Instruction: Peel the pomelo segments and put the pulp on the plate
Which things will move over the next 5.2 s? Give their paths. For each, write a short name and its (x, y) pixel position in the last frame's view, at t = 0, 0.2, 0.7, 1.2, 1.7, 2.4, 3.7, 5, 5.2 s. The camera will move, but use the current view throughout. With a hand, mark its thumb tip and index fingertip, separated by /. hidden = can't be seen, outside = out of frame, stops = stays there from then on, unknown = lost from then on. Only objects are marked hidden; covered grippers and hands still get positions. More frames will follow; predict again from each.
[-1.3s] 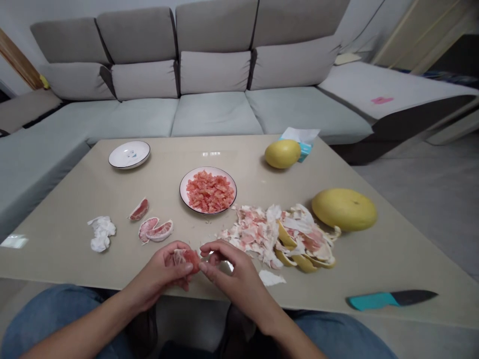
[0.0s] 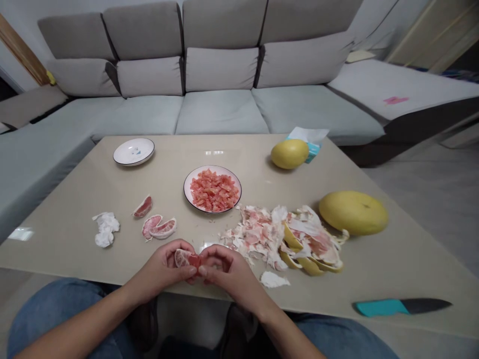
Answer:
partly peeled pink pomelo segment: (187, 259) (187, 259) (186, 259) (180, 259) (181, 270) (177, 274) (178, 274) (176, 280) (173, 281)
left hand: (198, 269)/(194, 258) (197, 264)/(195, 255) (196, 265)/(192, 253) (195, 262)/(191, 260) (196, 262)/(201, 252) (197, 274)/(196, 270) (198, 265)/(198, 263) (196, 257)/(198, 269) (195, 259)/(195, 273)
right hand: (199, 266)/(200, 261) (202, 262)/(201, 260) (206, 256)/(202, 253) (209, 251)/(203, 248) (206, 252)/(202, 247) (205, 268)/(198, 269) (201, 268)/(198, 265) (198, 268)/(201, 266) (198, 271)/(202, 269)

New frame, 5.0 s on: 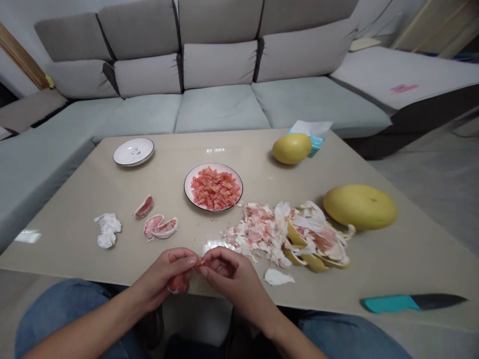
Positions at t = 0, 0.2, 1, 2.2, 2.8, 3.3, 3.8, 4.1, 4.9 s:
partly peeled pink pomelo segment: (177, 280) (174, 281) (177, 280) (167, 287) (161, 267) (168, 276) (177, 279) (177, 281) (174, 287)
left hand: (197, 256)/(199, 269) (197, 258)/(197, 273) (202, 262)/(201, 265) (197, 270)/(198, 276) (184, 246)/(188, 250) (192, 255)/(192, 257) (204, 268)/(201, 267) (203, 266)/(199, 267) (194, 272)/(199, 270)
right hand: (199, 267)/(202, 265) (199, 271)/(204, 268) (202, 265)/(203, 259) (218, 245)/(216, 244) (229, 180)/(220, 172) (204, 261)/(196, 259) (211, 267)/(206, 274) (212, 266)/(207, 273) (209, 271)/(201, 275)

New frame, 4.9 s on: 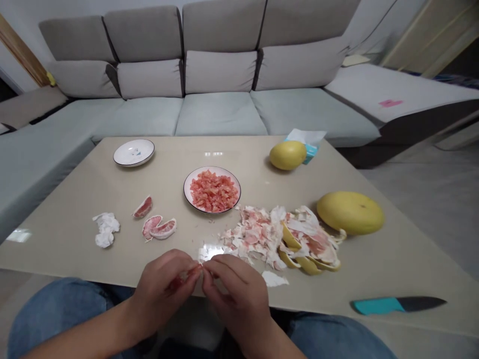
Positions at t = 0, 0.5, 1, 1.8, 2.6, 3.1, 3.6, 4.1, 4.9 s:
partly peeled pink pomelo segment: (174, 285) (175, 284) (175, 285) (172, 291) (170, 290) (168, 294) (170, 290) (170, 292) (171, 287)
left hand: (194, 271)/(198, 269) (192, 271)/(196, 270) (198, 273)/(198, 273) (196, 262)/(205, 258) (199, 272)/(197, 270) (199, 283)/(199, 279) (198, 270)/(200, 272) (198, 274)/(196, 277) (200, 267)/(204, 270)
right hand: (209, 270)/(201, 273) (207, 273)/(199, 269) (209, 270)/(203, 277) (202, 266)/(206, 273) (207, 276)/(203, 281) (216, 270)/(211, 276) (213, 273)/(206, 279) (215, 279)/(207, 284) (269, 234)/(259, 233)

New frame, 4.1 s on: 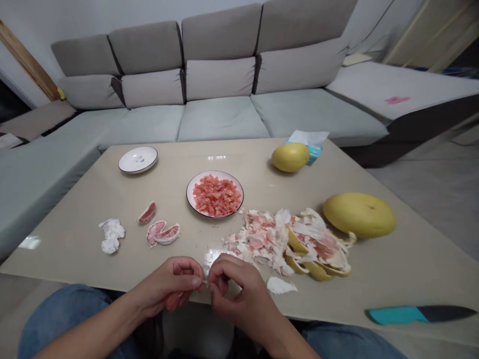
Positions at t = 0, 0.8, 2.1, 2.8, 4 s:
partly peeled pink pomelo segment: (174, 298) (176, 293) hidden hidden (201, 261)
left hand: (202, 279)/(200, 282) (203, 272)/(208, 275) (220, 204)/(230, 190) (199, 186)/(200, 179) (202, 264)/(202, 257)
right hand: (218, 285)/(211, 290) (273, 238)/(263, 238) (306, 235)/(297, 240) (287, 232)/(279, 237) (209, 278)/(203, 262)

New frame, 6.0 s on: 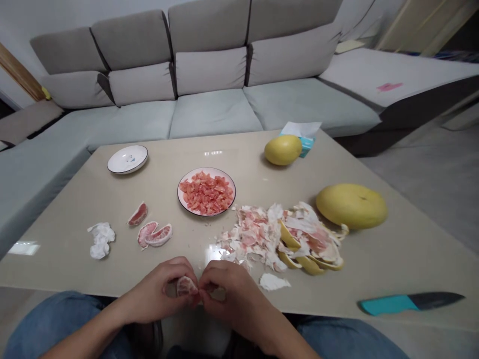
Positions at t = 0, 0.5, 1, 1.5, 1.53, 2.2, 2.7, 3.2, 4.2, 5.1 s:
partly peeled pink pomelo segment: (188, 288) (192, 288) (185, 263) (181, 255) (181, 255) (185, 265) (184, 269) (183, 266) (179, 260) (179, 257)
small chunk of pink pulp: hidden hidden hidden hidden hidden hidden hidden hidden (201, 275) (213, 257)
left hand: (195, 297)/(197, 298) (193, 293)/(197, 287) (185, 260)/(187, 256) (180, 252)/(184, 249) (180, 253)/(184, 249) (194, 274)/(191, 261) (195, 279)/(191, 268) (192, 275)/(189, 265) (186, 266)/(184, 258) (179, 258)/(179, 256)
right hand: (205, 293)/(199, 298) (219, 262)/(220, 274) (244, 246)/(242, 254) (235, 246)/(230, 241) (236, 245)/(229, 242) (192, 280)/(193, 271) (192, 280)/(190, 279) (192, 279)/(190, 276) (200, 261)/(194, 261) (218, 248)/(211, 246)

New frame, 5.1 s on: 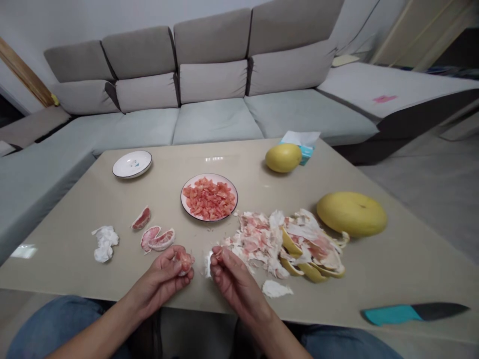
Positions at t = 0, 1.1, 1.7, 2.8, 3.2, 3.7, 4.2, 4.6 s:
partly peeled pink pomelo segment: (183, 261) (172, 244) (183, 262) (187, 275) (187, 275) (186, 275) (187, 272) (180, 264)
small chunk of pink pulp: (216, 261) (232, 191) hidden hidden hidden hidden hidden hidden
left hand: (184, 263)/(183, 261) (173, 245)/(174, 235) (186, 268)/(185, 261) (194, 284)/(190, 274) (191, 282)/(190, 273) (192, 283)/(188, 273) (191, 278)/(187, 270) (185, 271)/(181, 263)
right hand: (222, 253)/(214, 251) (225, 185)/(226, 181) (192, 271)/(192, 259) (194, 279)/(199, 277) (198, 270)/(199, 276) (198, 274)/(197, 270) (200, 266)/(200, 272) (206, 258)/(204, 262)

